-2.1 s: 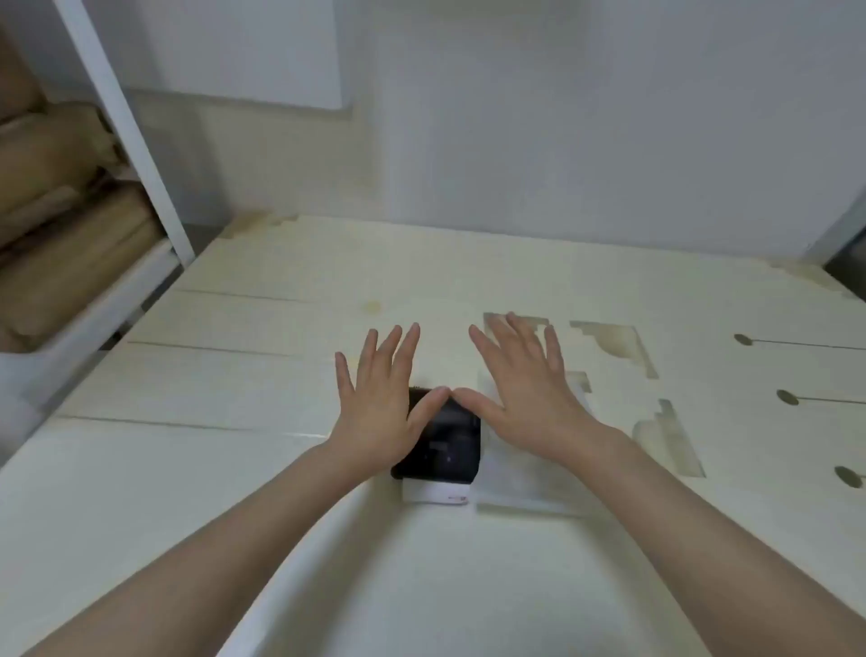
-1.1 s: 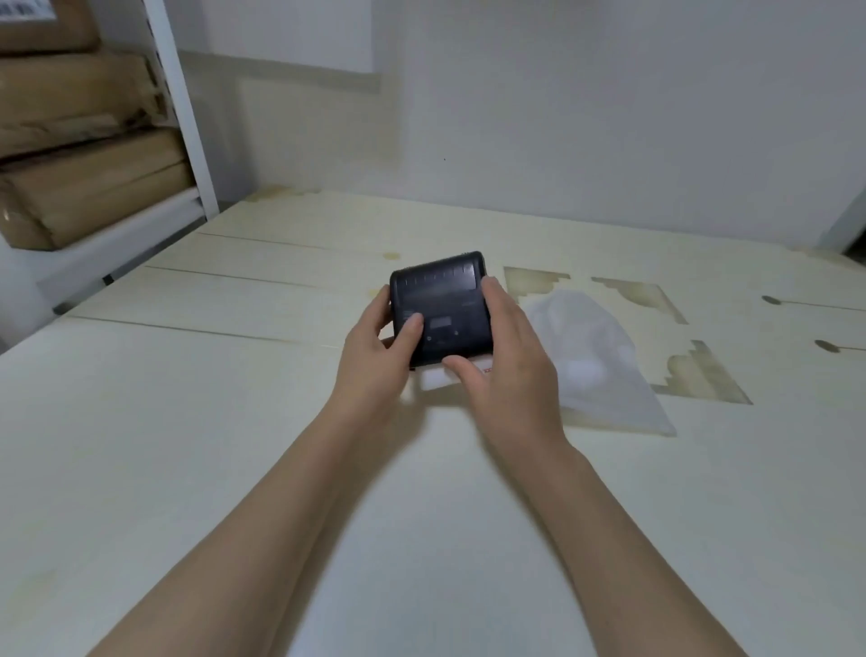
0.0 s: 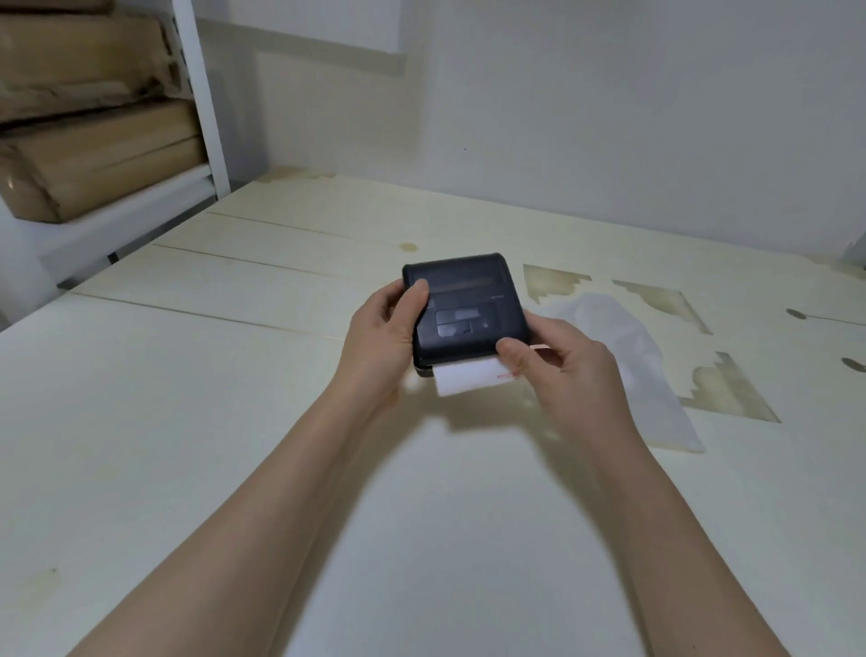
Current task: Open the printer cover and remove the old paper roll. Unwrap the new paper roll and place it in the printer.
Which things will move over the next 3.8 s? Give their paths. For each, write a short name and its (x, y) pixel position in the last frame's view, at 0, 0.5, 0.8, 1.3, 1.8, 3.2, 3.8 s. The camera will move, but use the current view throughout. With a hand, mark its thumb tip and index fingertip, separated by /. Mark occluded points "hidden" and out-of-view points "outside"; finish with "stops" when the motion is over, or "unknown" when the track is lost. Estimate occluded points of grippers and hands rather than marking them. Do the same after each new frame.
black portable printer: (467, 310) (457, 354) (456, 360) (457, 357) (456, 326) (456, 338) (456, 338)
short white paper remnant: (474, 377) (460, 415) (451, 406) (451, 406) (451, 406) (743, 438) (817, 448)
left hand: (421, 283)/(431, 289) (435, 320)/(417, 301) (410, 327)/(445, 316) (403, 353)/(425, 317) (415, 344)/(405, 289) (682, 453)/(692, 407) (676, 416)/(675, 415)
right hand: (503, 342)/(495, 307) (483, 385)/(487, 365) (469, 366)/(478, 331) (477, 381)/(483, 313) (480, 253)/(504, 273) (727, 459)/(720, 427) (713, 430)/(683, 429)

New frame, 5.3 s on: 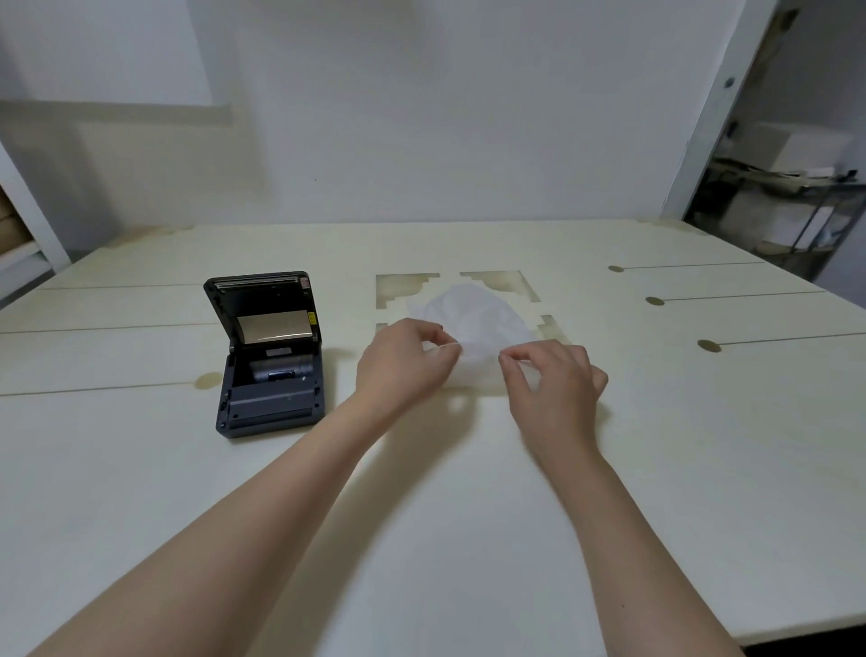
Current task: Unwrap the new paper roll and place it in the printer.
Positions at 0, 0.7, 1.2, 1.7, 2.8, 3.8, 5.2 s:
short white paper remnant: (582, 377) (582, 377) (582, 377) (582, 377) (582, 377) (550, 381) (541, 385)
white paper roll: hidden (456, 367) (469, 330) (486, 324) (455, 339) (433, 356) (275, 362)
translucent white wrapper: (467, 332) (460, 324) (446, 317) (438, 317) stops
left hand: (452, 342)/(456, 348) (418, 379)/(439, 313) (429, 374)/(429, 309) (421, 315)/(448, 310) (446, 355)/(448, 337) (414, 361)/(418, 346) (248, 371)/(258, 337)
right hand: (509, 355)/(501, 357) (468, 373)/(453, 331) (454, 336)/(459, 310) (499, 317)/(476, 304) (468, 343)/(464, 319) (572, 369)/(591, 359) (293, 365)/(286, 346)

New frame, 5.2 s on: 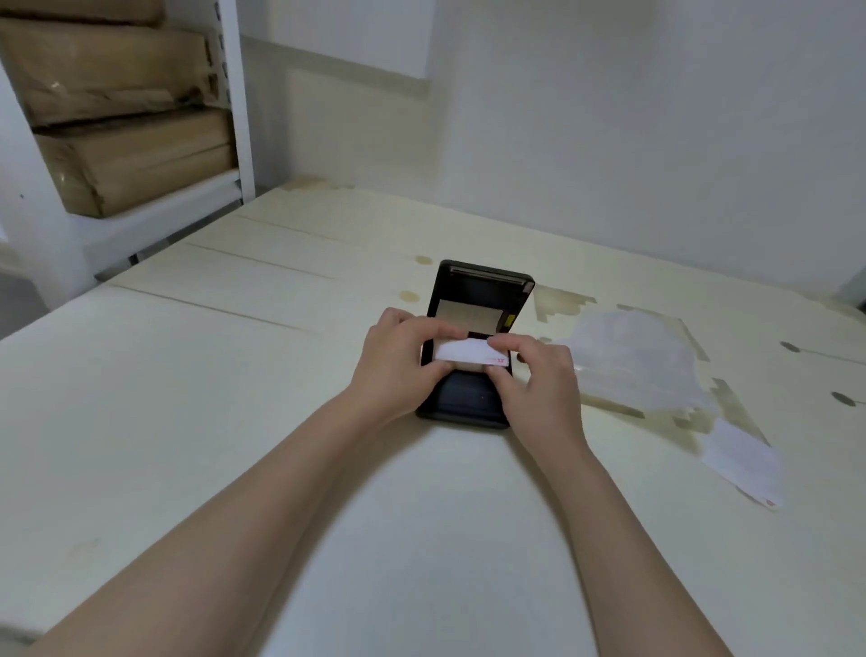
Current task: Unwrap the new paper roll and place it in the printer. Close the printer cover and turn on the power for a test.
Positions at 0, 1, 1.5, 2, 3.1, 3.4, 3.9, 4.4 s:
black portable printer: (474, 339) (474, 339) (474, 339) (474, 340) (466, 365) (466, 362) (488, 343) (501, 343)
white paper roll: (471, 354) (472, 374) (474, 389) (472, 396) (470, 429) (468, 423) (442, 381) (459, 293)
left hand: (448, 356)/(463, 325) (463, 419)/(478, 344) (496, 451)/(469, 367) (444, 395)/(446, 362) (460, 380)/(460, 348) (444, 373)/(410, 353) (451, 337)/(399, 302) (460, 327)/(464, 310)
right hand: (492, 362)/(487, 342) (504, 398)/(486, 399) (501, 424)/(490, 435) (533, 291)/(531, 265) (502, 387)/(481, 375) (508, 322)/(512, 321) (534, 328)/(525, 343) (571, 318)/(537, 331)

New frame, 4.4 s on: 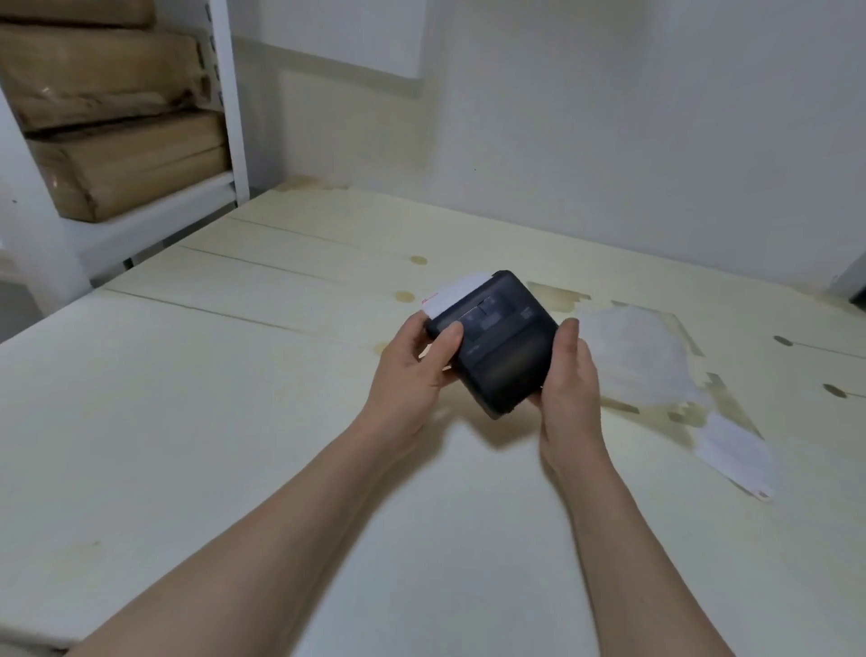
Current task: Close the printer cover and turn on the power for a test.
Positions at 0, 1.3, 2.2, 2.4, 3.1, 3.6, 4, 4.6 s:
black portable printer: (495, 341) (496, 330) (493, 343) (485, 337) (475, 330) stops
white paper roll: (453, 293) (436, 352) (487, 408) (479, 403) (473, 395) stops
left hand: (455, 327)/(459, 310) (457, 317)/(405, 294) (480, 367)/(456, 303) (474, 364)/(448, 302) (467, 358)/(436, 298) stops
right hand: (564, 316)/(530, 329) (548, 322)/(533, 326) (547, 329)/(528, 327) (540, 327)/(513, 320) (518, 330)/(498, 311) (517, 334)/(495, 313) (516, 337)/(497, 312) (510, 340)/(497, 310)

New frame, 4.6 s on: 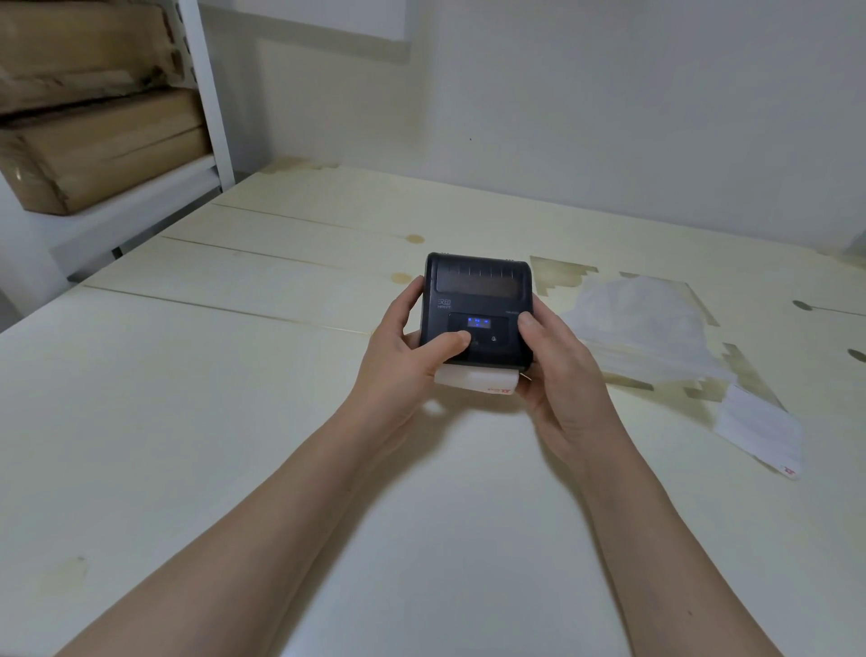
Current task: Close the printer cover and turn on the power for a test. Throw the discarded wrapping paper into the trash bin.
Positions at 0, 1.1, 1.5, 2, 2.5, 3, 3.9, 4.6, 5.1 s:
black portable printer: (478, 310) (489, 307) (488, 307) (454, 287) (444, 309) (436, 317) (427, 318) stops
short white paper remnant: (758, 429) (758, 429) (758, 429) (758, 429) (758, 429) (758, 429) (772, 426) (781, 439) (789, 451)
white paper roll: (478, 379) (484, 377) (483, 376) (460, 370) (465, 396) (447, 400) (434, 393) stops
translucent white wrapper: (639, 331) (639, 331) (639, 331) (639, 331) (639, 331) (639, 331) (639, 331) (643, 343) (619, 338)
left hand: (469, 338)/(434, 274) (452, 313)/(439, 268) (450, 312)/(439, 268) (420, 294)/(401, 262) (427, 306)/(407, 271) (398, 311)/(400, 292) (606, 355)/(603, 290) (631, 395)/(643, 391) (647, 404)/(660, 404)
right hand: (514, 321)/(499, 288) (504, 345)/(507, 290) (504, 341)/(506, 290) (558, 296)/(531, 298) (549, 312)/(531, 314) (535, 319)/(520, 323) (752, 423)/(841, 428) (752, 442)/(829, 401) (792, 459)/(827, 450)

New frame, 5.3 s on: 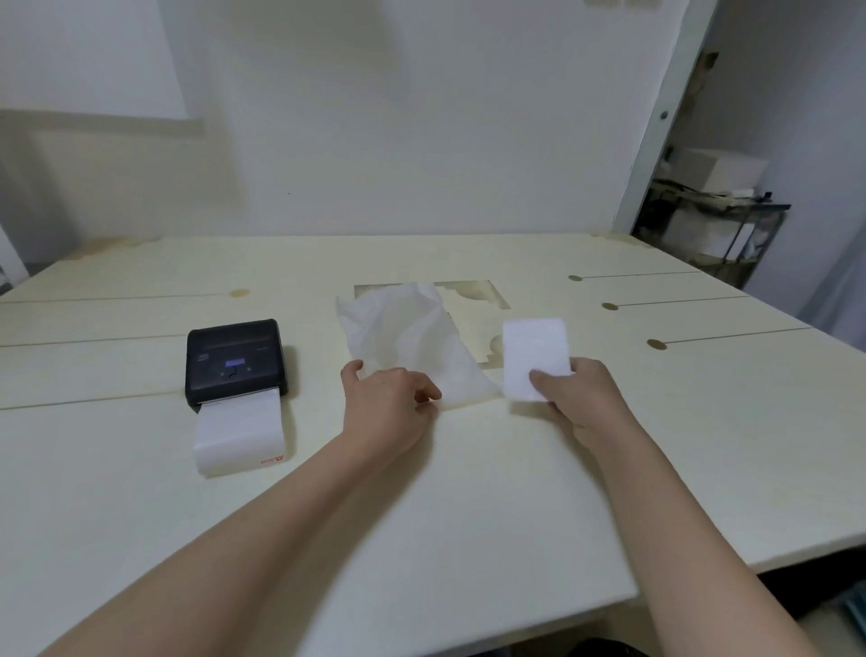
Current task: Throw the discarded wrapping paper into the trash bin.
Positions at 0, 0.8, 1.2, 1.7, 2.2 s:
short white paper remnant: (534, 359) (735, 587) hidden hidden hidden
translucent white wrapper: (410, 341) (663, 525) outside outside outside
left hand: (426, 391)/(437, 389) (699, 532)/(705, 480) outside outside outside
right hand: (535, 375)/(539, 376) (723, 553)/(720, 542) outside outside outside

